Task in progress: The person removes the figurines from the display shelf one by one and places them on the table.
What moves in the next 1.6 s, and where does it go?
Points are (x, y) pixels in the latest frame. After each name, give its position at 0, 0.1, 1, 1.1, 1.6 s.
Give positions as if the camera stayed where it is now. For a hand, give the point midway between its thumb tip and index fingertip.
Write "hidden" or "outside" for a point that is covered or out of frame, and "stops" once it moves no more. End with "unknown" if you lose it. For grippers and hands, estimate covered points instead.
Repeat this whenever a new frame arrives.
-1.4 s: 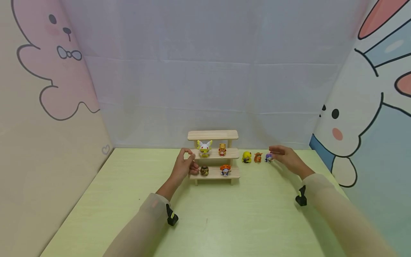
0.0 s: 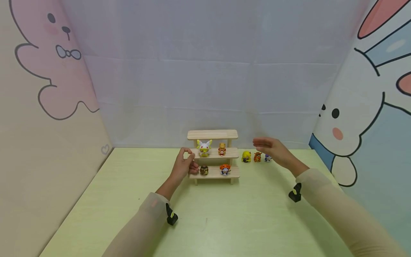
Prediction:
right hand: (254, 144) (252, 144) (235, 148) (233, 148) (224, 147)

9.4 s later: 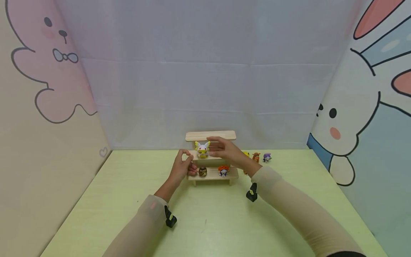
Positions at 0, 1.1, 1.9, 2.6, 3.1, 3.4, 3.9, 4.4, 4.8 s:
white and yellow big-eared figurine: (202, 149) (202, 149) (217, 149) (234, 150) (248, 151) (254, 154) (259, 160) (259, 166) (259, 167)
right hand: (207, 146) (200, 148) (215, 148) (233, 149) (246, 150) (253, 153) (258, 159) (259, 164) (259, 165)

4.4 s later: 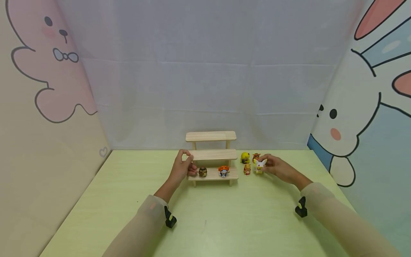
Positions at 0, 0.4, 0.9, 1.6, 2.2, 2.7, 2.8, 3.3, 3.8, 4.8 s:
right hand: (259, 165) (259, 165) (260, 165) (263, 159) (259, 154) (249, 154) (248, 154) (237, 162) (227, 167) (220, 171)

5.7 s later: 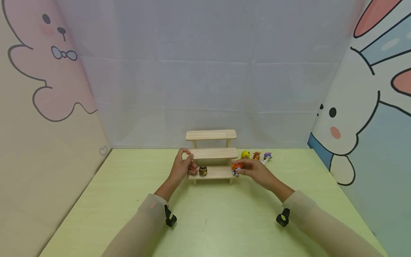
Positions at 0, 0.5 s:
white figurine with red-orange hair: (236, 169) (249, 165)
right hand: (233, 167) (247, 163)

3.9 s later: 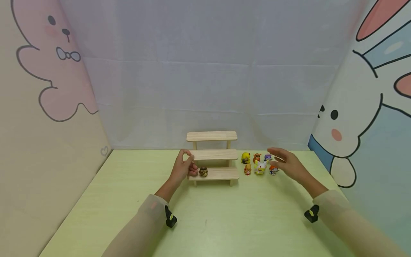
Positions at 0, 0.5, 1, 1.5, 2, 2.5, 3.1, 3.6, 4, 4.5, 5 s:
dark brown round figurine: (204, 172) (204, 172) (204, 172) (204, 172) (204, 172) (203, 173) (204, 172) (210, 172) (217, 172) (230, 173) (244, 173)
right hand: (267, 155) (247, 161) (227, 169) (215, 170) (204, 171) (200, 172) (201, 172) (206, 171) (213, 172) (227, 173) (241, 173)

